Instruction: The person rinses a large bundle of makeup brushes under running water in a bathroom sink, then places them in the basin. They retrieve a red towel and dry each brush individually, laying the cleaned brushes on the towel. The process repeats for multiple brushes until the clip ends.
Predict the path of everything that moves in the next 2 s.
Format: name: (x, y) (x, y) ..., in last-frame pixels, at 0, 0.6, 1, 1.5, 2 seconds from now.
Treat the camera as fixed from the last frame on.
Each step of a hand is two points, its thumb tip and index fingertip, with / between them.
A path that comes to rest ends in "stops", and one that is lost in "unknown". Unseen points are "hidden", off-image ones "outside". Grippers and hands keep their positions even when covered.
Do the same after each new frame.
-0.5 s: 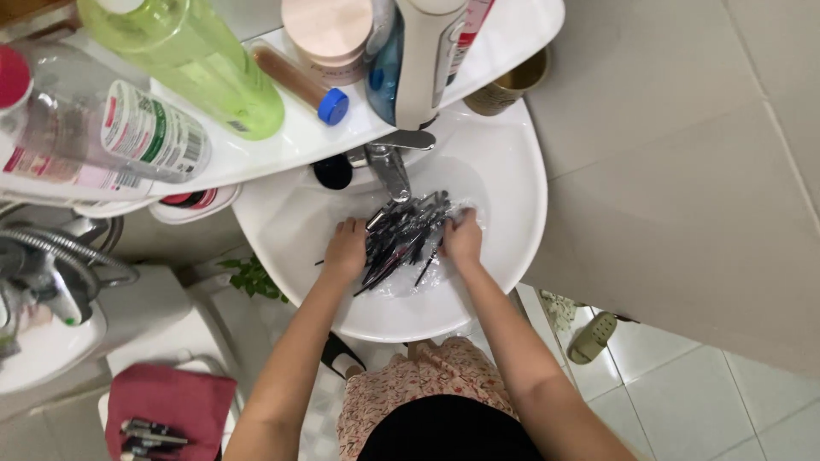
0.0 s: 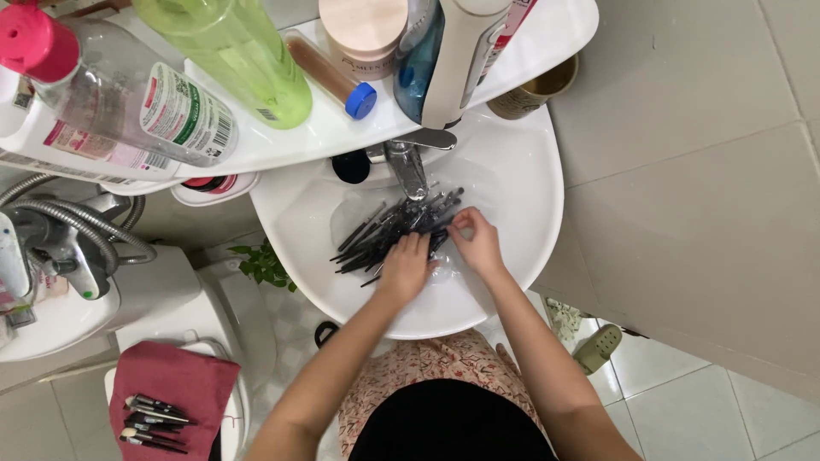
bundle of black makeup brushes: (395, 230) (413, 227) (392, 220) stops
left hand: (435, 259)/(425, 236) (437, 256)/(424, 242) (403, 229)/(396, 222) (376, 246)/(364, 232) (389, 259)/(372, 243)
right hand: (452, 227)/(459, 222) (463, 258)/(457, 253) (465, 253)/(461, 250) (455, 259)/(449, 257) (455, 259)/(448, 258)

